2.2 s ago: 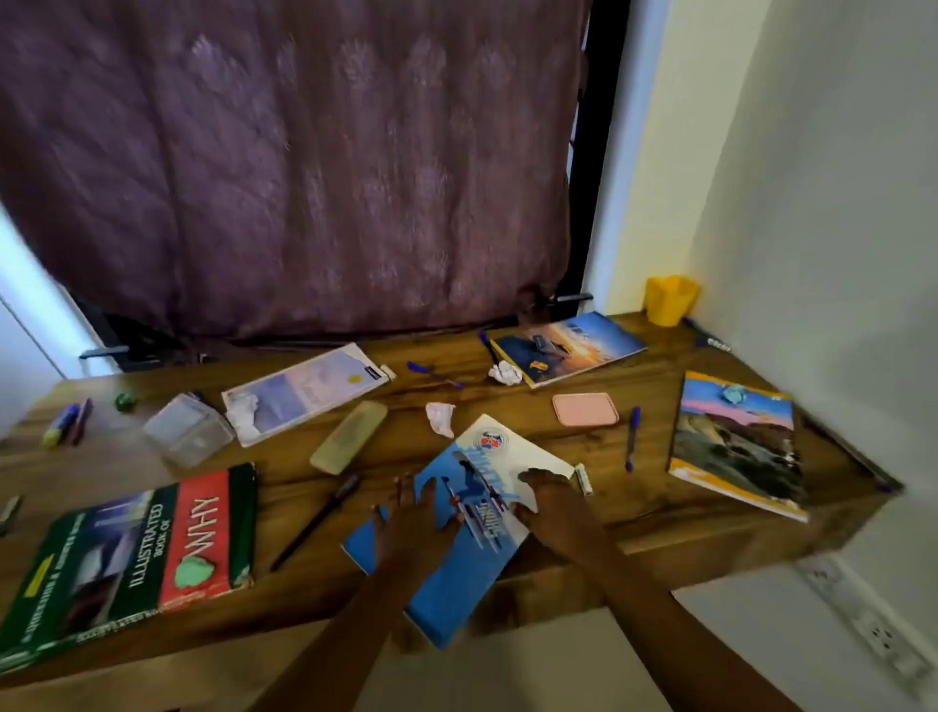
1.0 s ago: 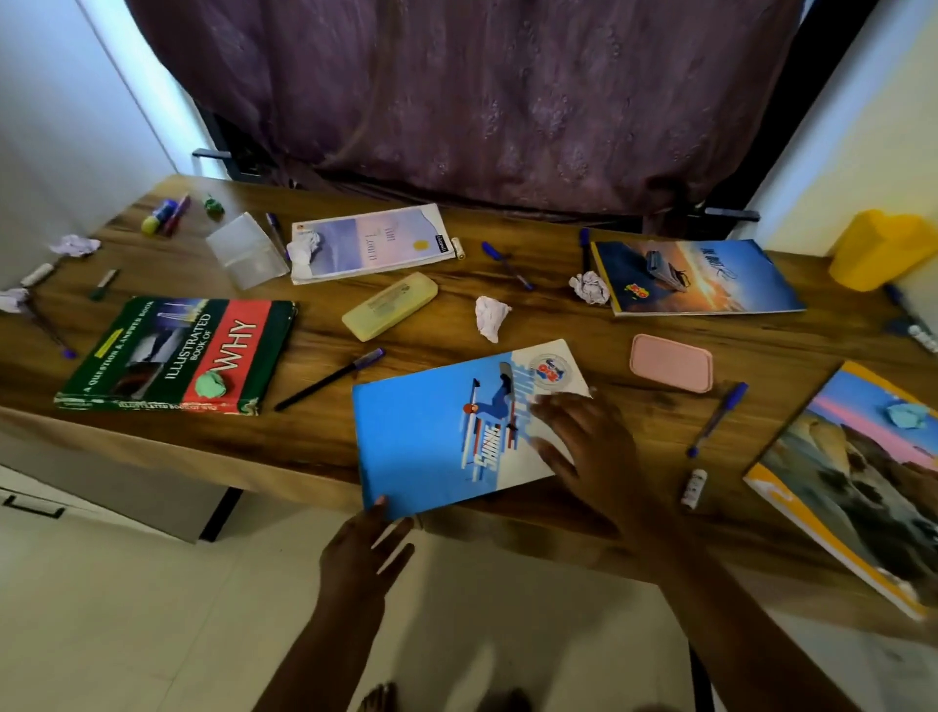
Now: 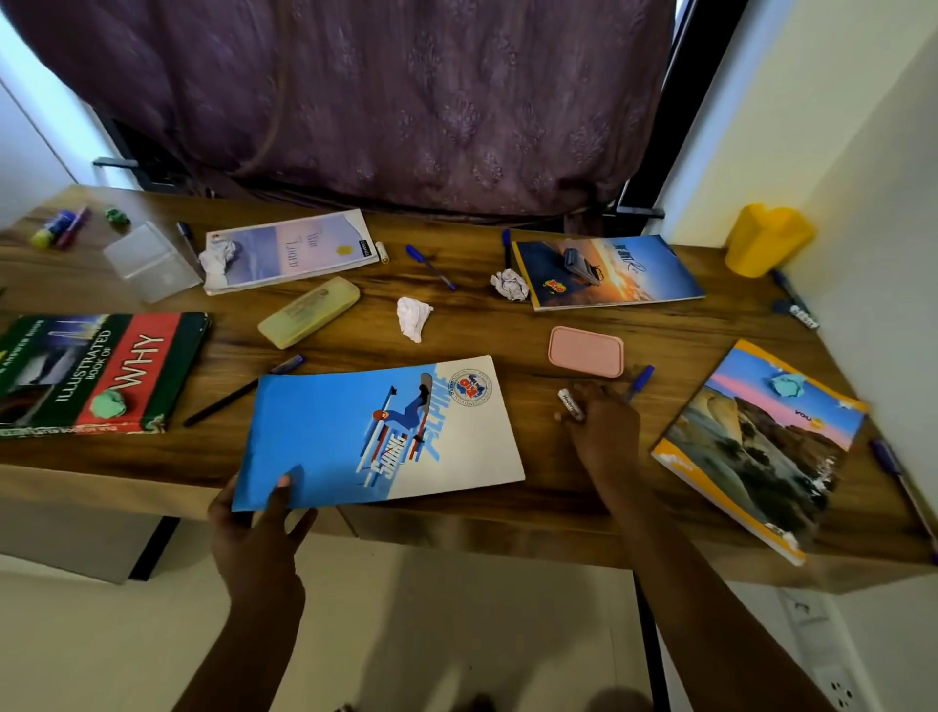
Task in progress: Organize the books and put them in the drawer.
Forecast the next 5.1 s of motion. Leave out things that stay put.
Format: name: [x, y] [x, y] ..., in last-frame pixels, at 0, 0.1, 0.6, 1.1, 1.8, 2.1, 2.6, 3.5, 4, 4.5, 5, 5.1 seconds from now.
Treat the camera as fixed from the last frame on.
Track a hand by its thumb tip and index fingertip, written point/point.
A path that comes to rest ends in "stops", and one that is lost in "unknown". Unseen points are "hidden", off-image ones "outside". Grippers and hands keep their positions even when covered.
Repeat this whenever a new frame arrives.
blue Alpine skiing notebook: [384, 433] [383, 429] [429, 446] [460, 441] [437, 451] [437, 451] [437, 451] [437, 451] hidden hidden hidden hidden
sunset car cover notebook: [604, 272] [604, 272] [604, 272] [604, 272] [599, 270] [595, 276] [624, 266] [468, 426] [454, 429] [460, 413] [459, 391] [459, 391]
left hand: [282, 478]/[254, 473] [284, 468]/[247, 461] [329, 348]/[302, 320] [438, 440]/[423, 387] [546, 268]/[546, 265] [551, 291]/[552, 256] [578, 233]/[573, 224] [410, 434]/[402, 407] [407, 469]/[384, 397] [402, 430]/[397, 384] [732, 448]/[717, 405] [725, 443]/[705, 400]
right hand: [560, 409]/[571, 383] [530, 390]/[549, 358] [458, 402]/[464, 386] [480, 439]/[502, 398] [658, 292]/[672, 287] [634, 295]/[670, 277] [704, 268]/[726, 269] [501, 399]/[510, 430] [505, 426]/[516, 405] [514, 418]/[512, 393] [788, 472]/[831, 473] [793, 481]/[835, 485]

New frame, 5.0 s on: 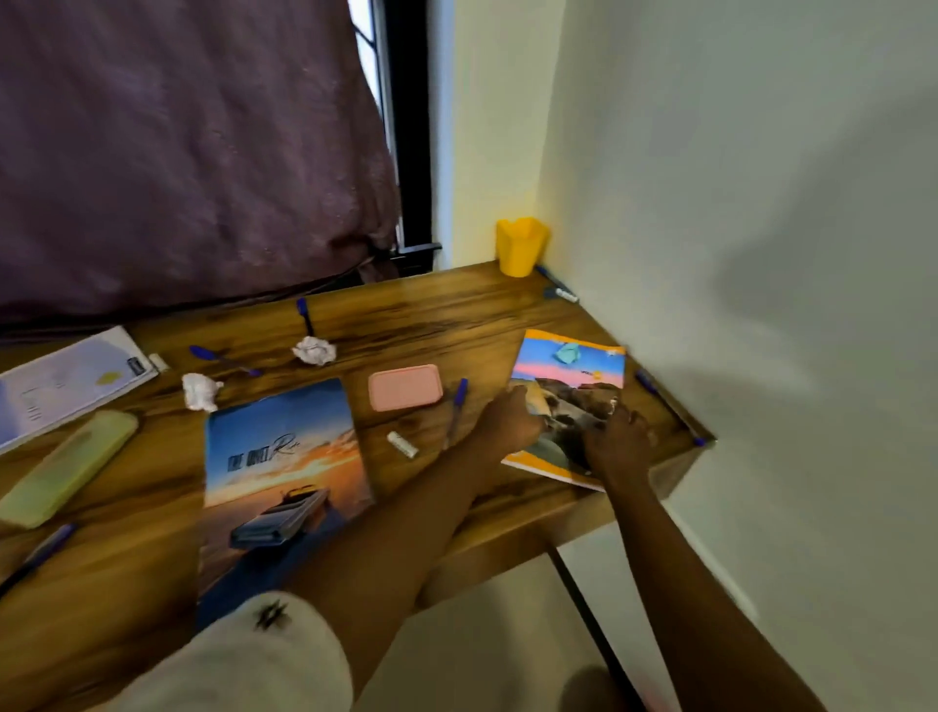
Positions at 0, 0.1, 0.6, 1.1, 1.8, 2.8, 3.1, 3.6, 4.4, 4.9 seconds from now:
orange-edged landscape notebook: [566, 407] [570, 407] [568, 406] [532, 411] [391, 418] [302, 497] [294, 498] [293, 488] stops
left hand: [543, 422]/[523, 390] [540, 419]/[517, 390] [527, 387]/[516, 399] [488, 393]/[480, 388] [321, 416]/[328, 408] [215, 535]/[203, 508] [210, 545]/[186, 515] [322, 641]/[356, 638] outside outside
right hand: [588, 423]/[616, 410] [595, 428]/[623, 417] [598, 392]/[622, 376] [545, 354]/[551, 336] [429, 391]/[429, 378] [323, 473]/[340, 446] [328, 477]/[343, 454] [516, 571]/[506, 591] outside outside

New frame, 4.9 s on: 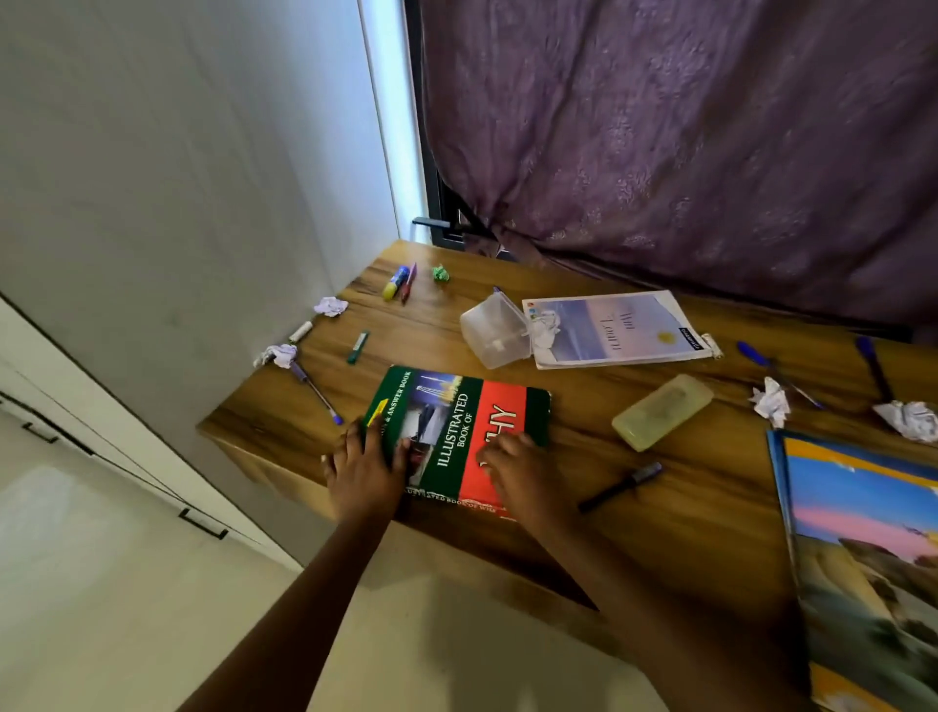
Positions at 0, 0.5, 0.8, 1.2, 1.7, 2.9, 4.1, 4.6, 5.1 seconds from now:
green and red WHY book: [451, 436] [452, 453] [453, 457] [454, 458] [450, 458] [363, 504] [489, 448] stops
pastel Win Learn notebook: [616, 329] [616, 329] [616, 329] [612, 329] [600, 334] [434, 445] [416, 432] [460, 459] [460, 459]
white crumpled paper ball: [544, 327] [544, 327] [515, 309] [489, 301] stops
left hand: [401, 438]/[374, 420] [400, 427]/[385, 396] [402, 424]/[385, 394] [404, 422]/[385, 398] [447, 403]/[419, 377] [380, 464]/[386, 446] [440, 456]/[443, 414] outside outside
right hand: [486, 466]/[477, 452] [567, 358]/[563, 340] [519, 331]/[518, 312] [574, 305]/[568, 292] [617, 338]/[607, 283] [386, 391]/[373, 388] [482, 461]/[495, 434] outside outside

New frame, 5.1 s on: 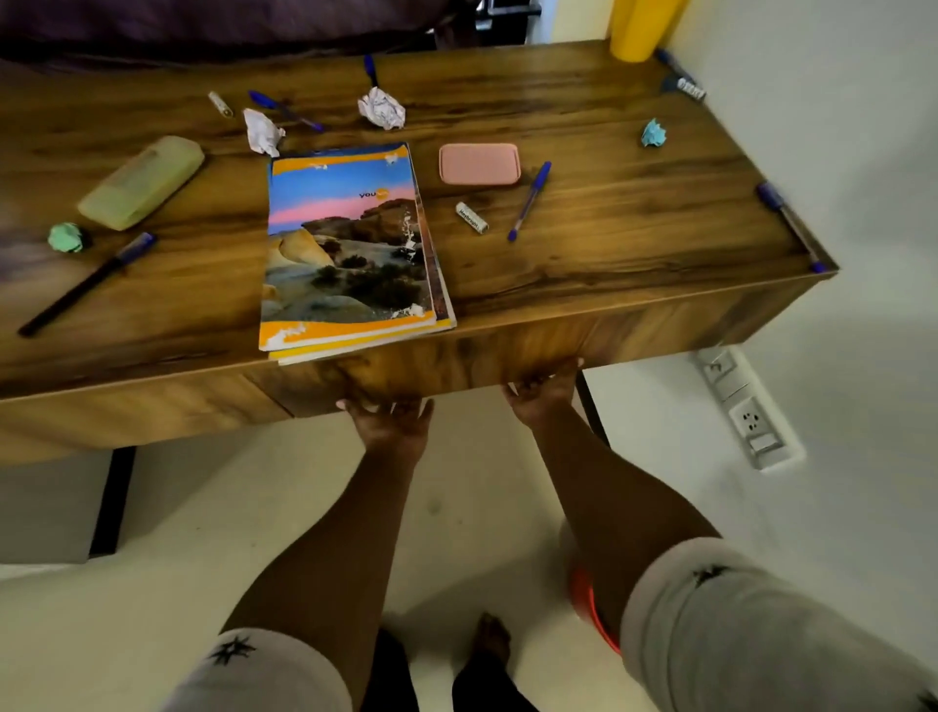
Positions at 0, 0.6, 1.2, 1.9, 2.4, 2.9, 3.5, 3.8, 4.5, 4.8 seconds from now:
orange-edged landscape notebook: [349, 247] [349, 247] [349, 247] [349, 247] [354, 249] [359, 304] [468, 558] [536, 484] [551, 429] [551, 429]
wooden desk drawer: [513, 357] [553, 431] [572, 490] [631, 669] stops
left hand: [341, 391]/[394, 379] [436, 461]/[444, 442] [468, 539]/[442, 473] [459, 571]/[435, 508] [318, 286]/[276, 281] [283, 317]/[295, 336] [356, 585]/[380, 588] [465, 495]/[471, 500] [365, 392]/[351, 381] outside
right hand: [574, 351]/[531, 363] [570, 427]/[600, 395] [533, 503]/[545, 457] [516, 531]/[521, 482] [404, 278]/[414, 260] [411, 298]/[428, 299] [553, 545]/[544, 501] [596, 487]/[592, 461] [424, 376]/[447, 330] [51, 361]/[70, 321]

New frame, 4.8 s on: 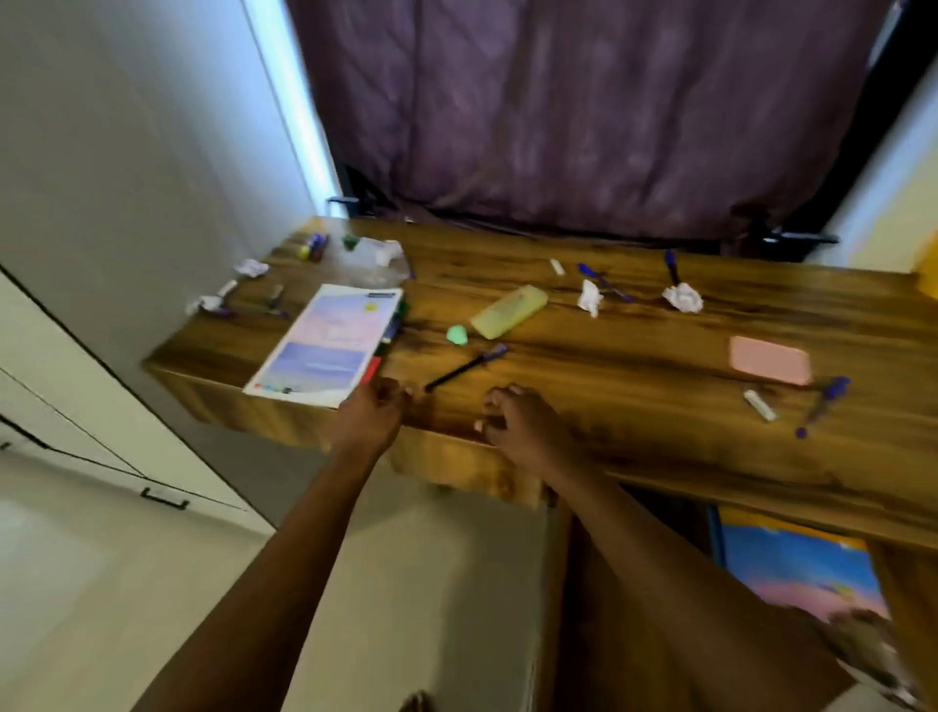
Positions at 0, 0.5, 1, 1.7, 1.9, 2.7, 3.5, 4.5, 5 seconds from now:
orange-edged landscape notebook: [813, 609] [813, 609] [813, 609] [813, 609] [813, 609] [901, 686] outside stops
green and red WHY book: [385, 345] [389, 322] [387, 342] [478, 382] [582, 444] [721, 532] outside [804, 701] [834, 710]
pastel Win Learn notebook: [330, 344] [329, 341] [325, 350] [396, 404] [491, 460] [626, 533] outside [712, 651] [740, 667]
wooden desk drawer: [689, 631] [689, 631] [689, 631] [689, 631] [689, 631] [689, 631] [689, 631] [689, 631] outside
left hand: [410, 390]/[401, 392] [312, 342]/[291, 342] [293, 348]/[289, 354] [348, 398]/[370, 395] [452, 455]/[471, 451] [577, 527]/[597, 527] [697, 683]/[702, 687] [666, 638]/[654, 616] outside/[701, 711]
right hand: [476, 420]/[483, 396] [343, 362]/[362, 339] [354, 345]/[376, 345] [444, 388]/[470, 377] [553, 444]/[571, 430] [779, 620]/[763, 556] [814, 696]/[805, 649] [766, 649]/[771, 633] outside

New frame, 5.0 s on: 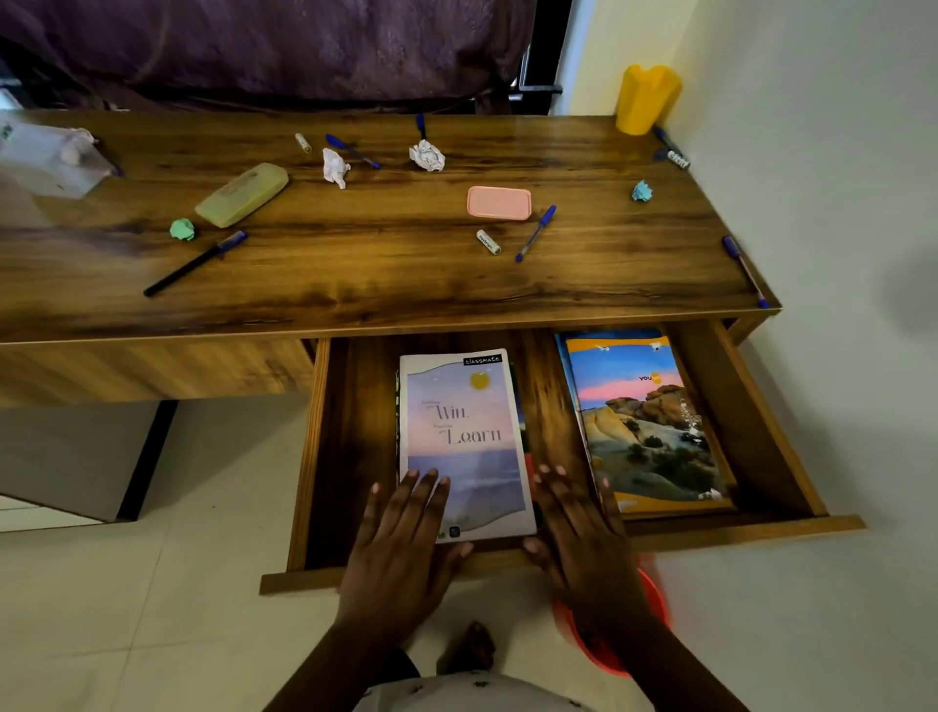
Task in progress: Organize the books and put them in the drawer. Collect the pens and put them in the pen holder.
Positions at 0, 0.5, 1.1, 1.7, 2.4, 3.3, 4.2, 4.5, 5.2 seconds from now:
wooden desk drawer: [564, 556] [553, 481] [533, 380] [527, 367] [511, 358] [607, 351] [607, 351] hidden hidden
blue-capped ballpoint pen: [744, 270] [744, 270] [744, 270] [744, 270] [744, 270] [744, 270] [609, 242] [564, 215] [556, 185]
left hand: [466, 545]/[442, 487] [475, 486]/[438, 411] [455, 371]/[422, 316] [449, 356]/[442, 283] [445, 339]/[439, 290] [616, 278]/[624, 249] [625, 189]/[648, 199] [575, 170]/[587, 160] [575, 142]/[581, 134]
right hand: [524, 531]/[534, 477] [494, 482]/[514, 413] [491, 381]/[510, 310] [512, 368]/[493, 296] [510, 367]/[498, 300] [682, 268]/[697, 243] [626, 229]/[619, 215] [678, 173]/[675, 171] [682, 158]/[686, 158]

